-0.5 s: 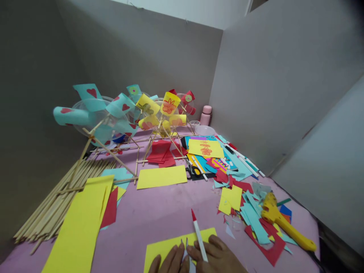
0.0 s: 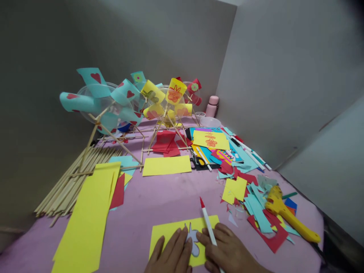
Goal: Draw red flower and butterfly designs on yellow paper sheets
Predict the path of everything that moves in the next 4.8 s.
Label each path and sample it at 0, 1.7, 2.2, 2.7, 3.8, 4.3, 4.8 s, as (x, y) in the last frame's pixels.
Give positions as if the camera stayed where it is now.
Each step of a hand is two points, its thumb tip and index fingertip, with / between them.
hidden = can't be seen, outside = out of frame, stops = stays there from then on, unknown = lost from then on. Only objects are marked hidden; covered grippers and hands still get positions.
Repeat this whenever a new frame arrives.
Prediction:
white marker with red tip: (209, 227) hidden (206, 224) (216, 234) (209, 236) (219, 231) (225, 222)

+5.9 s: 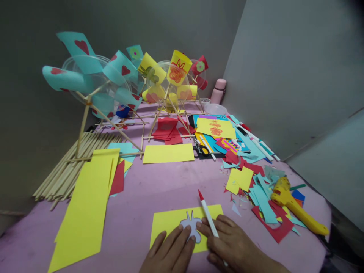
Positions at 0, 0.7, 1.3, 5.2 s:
white marker with red tip: (211, 224) (211, 223) (211, 223) (213, 243)
left hand: (194, 266)/(194, 239) (192, 267)/(192, 238) (198, 265)/(194, 234) (188, 235)/(194, 227)
right hand: (207, 252)/(204, 247) (207, 253)/(205, 248) (208, 249)/(203, 245) (194, 236)/(194, 240)

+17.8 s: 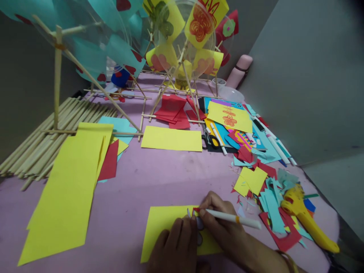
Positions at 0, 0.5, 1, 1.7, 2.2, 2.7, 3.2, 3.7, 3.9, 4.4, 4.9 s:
white marker with red tip: (227, 217) (226, 218) (229, 217) (228, 218) (228, 218) (228, 219) (230, 218) (237, 225) (236, 237) (234, 231) (239, 229)
right hand: (201, 211)/(202, 217) (200, 211)/(202, 218) (204, 209)/(204, 217) (202, 210)/(203, 218) (203, 211)/(204, 219) (203, 212)/(205, 219) (203, 211)/(206, 219) (206, 211)/(204, 218) (206, 218)/(200, 219) (204, 216)/(198, 219) (208, 216)/(209, 223)

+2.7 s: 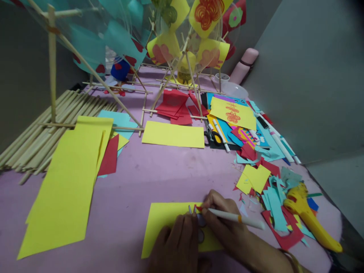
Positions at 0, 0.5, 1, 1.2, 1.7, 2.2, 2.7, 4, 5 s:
white marker with red tip: (230, 217) (233, 216) (239, 223) (239, 235) (236, 229) (242, 227) (234, 227) stops
right hand: (204, 209)/(206, 216) (205, 208)/(207, 216) (208, 208)/(206, 215) (208, 215)/(201, 216) (206, 213)/(199, 216) (210, 213)/(210, 220) (206, 220)/(212, 226) (204, 216)/(209, 222) (206, 220)/(211, 225)

